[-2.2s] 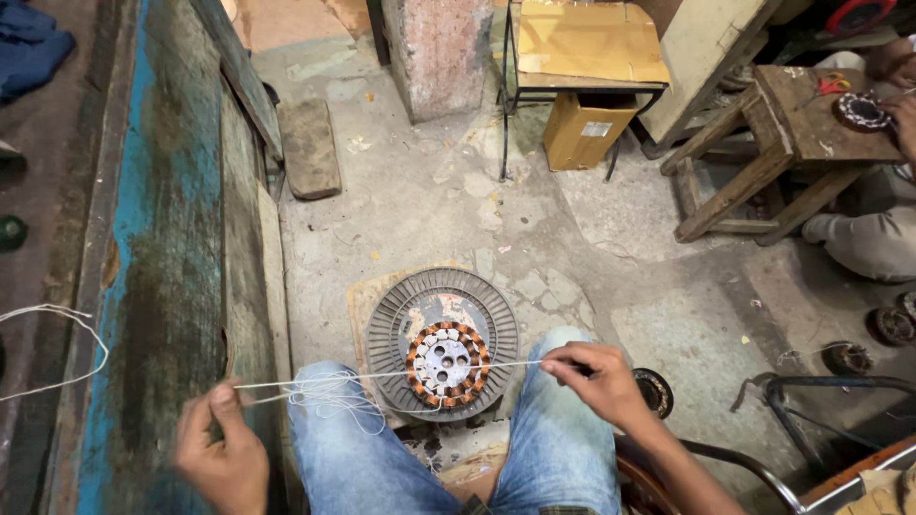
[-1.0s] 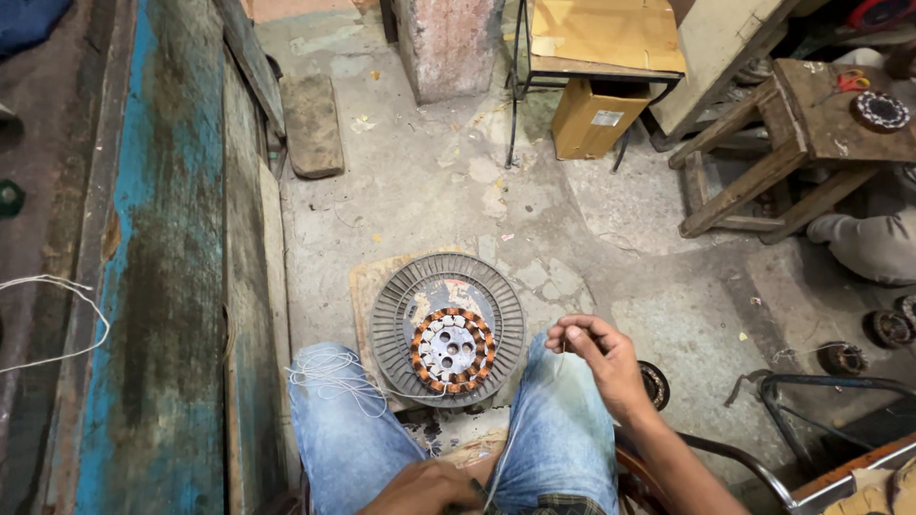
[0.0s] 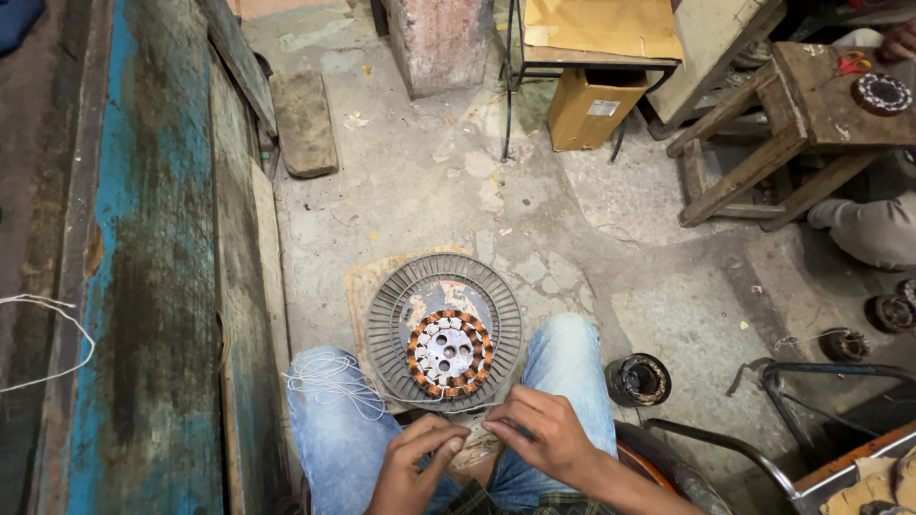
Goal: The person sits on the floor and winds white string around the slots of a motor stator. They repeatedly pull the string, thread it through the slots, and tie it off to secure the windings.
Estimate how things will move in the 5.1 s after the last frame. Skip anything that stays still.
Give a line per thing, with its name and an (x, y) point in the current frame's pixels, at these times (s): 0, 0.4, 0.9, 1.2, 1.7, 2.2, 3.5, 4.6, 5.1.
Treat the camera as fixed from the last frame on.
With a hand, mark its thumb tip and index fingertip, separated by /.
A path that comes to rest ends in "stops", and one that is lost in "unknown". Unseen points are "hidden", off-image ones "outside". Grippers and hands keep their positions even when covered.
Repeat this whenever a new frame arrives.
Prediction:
left hand: (459, 443)/(465, 429) (453, 433)/(449, 421) (440, 424)/(435, 424) (460, 432)/(454, 426) (470, 451)/(464, 443) (461, 453)/(458, 445) (468, 453)/(462, 446) (453, 425)/(450, 412) (438, 400)/(435, 396)
right hand: (492, 430)/(495, 419) (478, 445)/(491, 438) (511, 374)/(539, 318) (635, 316)/(673, 258) (646, 354)/(584, 288) (794, 290)/(892, 249) (766, 430)/(636, 397) (460, 424)/(456, 375) (475, 400)/(479, 391)

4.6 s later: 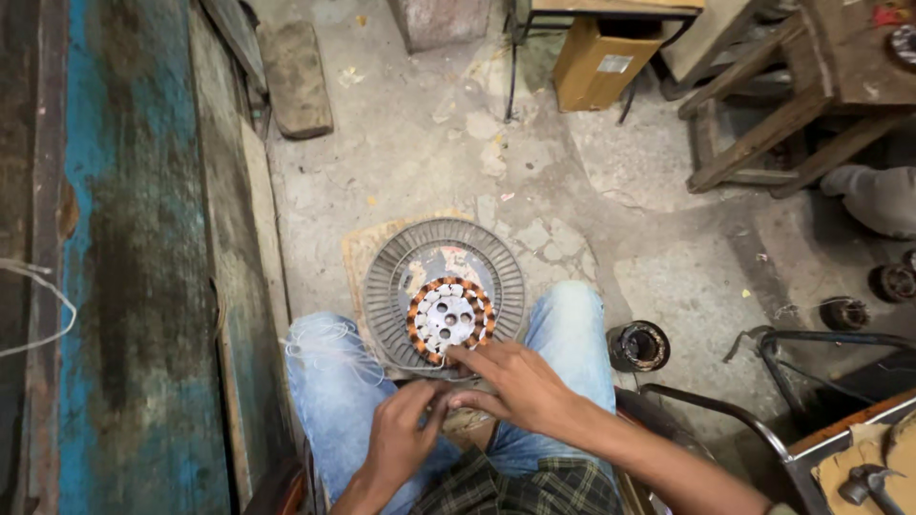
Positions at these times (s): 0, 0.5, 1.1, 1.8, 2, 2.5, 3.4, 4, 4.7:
white string: (343, 355) (340, 354) (332, 345) (331, 345) (332, 343) (334, 345) (332, 346) (358, 354) (481, 341)
left hand: (448, 398)/(445, 385) (432, 373)/(429, 370) (437, 365)/(425, 350) (428, 365)/(426, 355) (428, 361)/(427, 350) (421, 358)/(420, 344) (440, 370)/(439, 358) (484, 482)/(487, 475) (454, 386)/(464, 390)
right hand: (454, 398)/(450, 348) (469, 374)/(474, 365) (464, 335)/(473, 331) (470, 335)/(471, 330) (469, 326)/(469, 322) (467, 318)/(470, 311) (461, 343)/(458, 328) (502, 441)/(471, 404) (794, 278)/(826, 242)

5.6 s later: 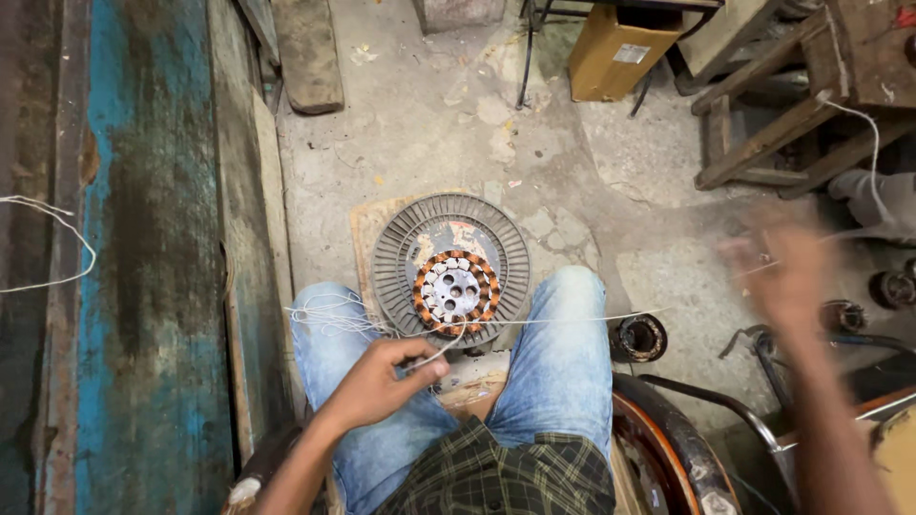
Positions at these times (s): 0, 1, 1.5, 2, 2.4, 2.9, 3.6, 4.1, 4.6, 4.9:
white string: (479, 323) (460, 316) (473, 313) (504, 308) (462, 327) (477, 311) (472, 326) (454, 330) (455, 289) (459, 278)
left hand: (445, 367)/(442, 366) (453, 385)/(456, 380) (455, 389)/(456, 387) (453, 385)/(455, 382) (460, 389)/(466, 384) (452, 381)/(456, 383) (454, 370)/(468, 380) (464, 357)/(475, 376) (436, 307)/(437, 289) (442, 319)/(442, 297)
right hand: (729, 245)/(736, 222) (524, 362)/(514, 339) (633, 284)/(646, 240) (735, 262)/(739, 247) (539, 386)/(534, 377) (555, 309)/(564, 257) (565, 294)/(564, 264) (458, 353)/(444, 325) (453, 302)/(460, 297) (453, 290)/(466, 287)

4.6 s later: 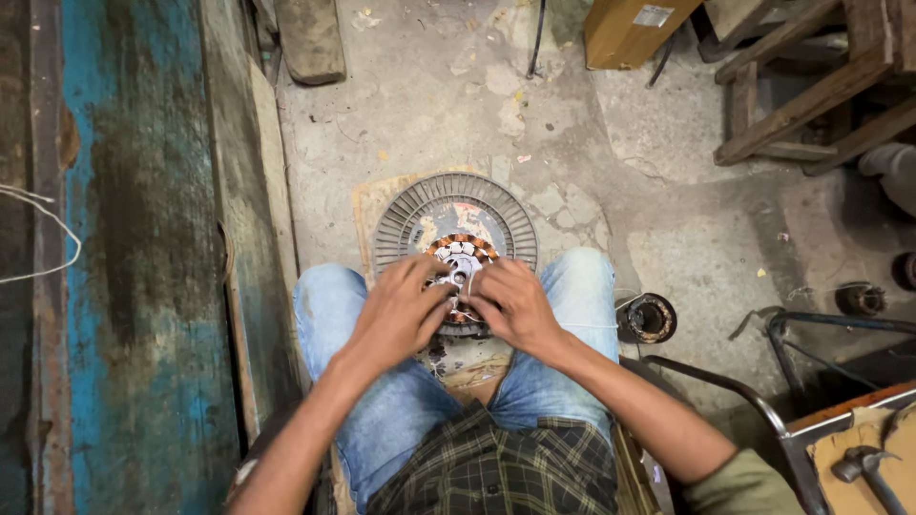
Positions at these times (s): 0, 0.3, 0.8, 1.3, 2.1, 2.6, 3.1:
white string: (469, 286) (474, 274) (469, 270) (480, 312) (626, 286) (477, 351) (469, 336)
left hand: (449, 304)/(451, 285) (455, 317)/(455, 294) (466, 338)/(459, 297) (460, 340)/(459, 303) (460, 339)/(455, 301) (467, 341)/(451, 300) (464, 329)/(456, 290)
right hand: (467, 299)/(474, 294) (467, 286)/(481, 284) (468, 286)/(483, 284) (507, 285)/(515, 257) (848, 252)/(823, 255) (494, 385)/(490, 386) (490, 327)/(494, 365)

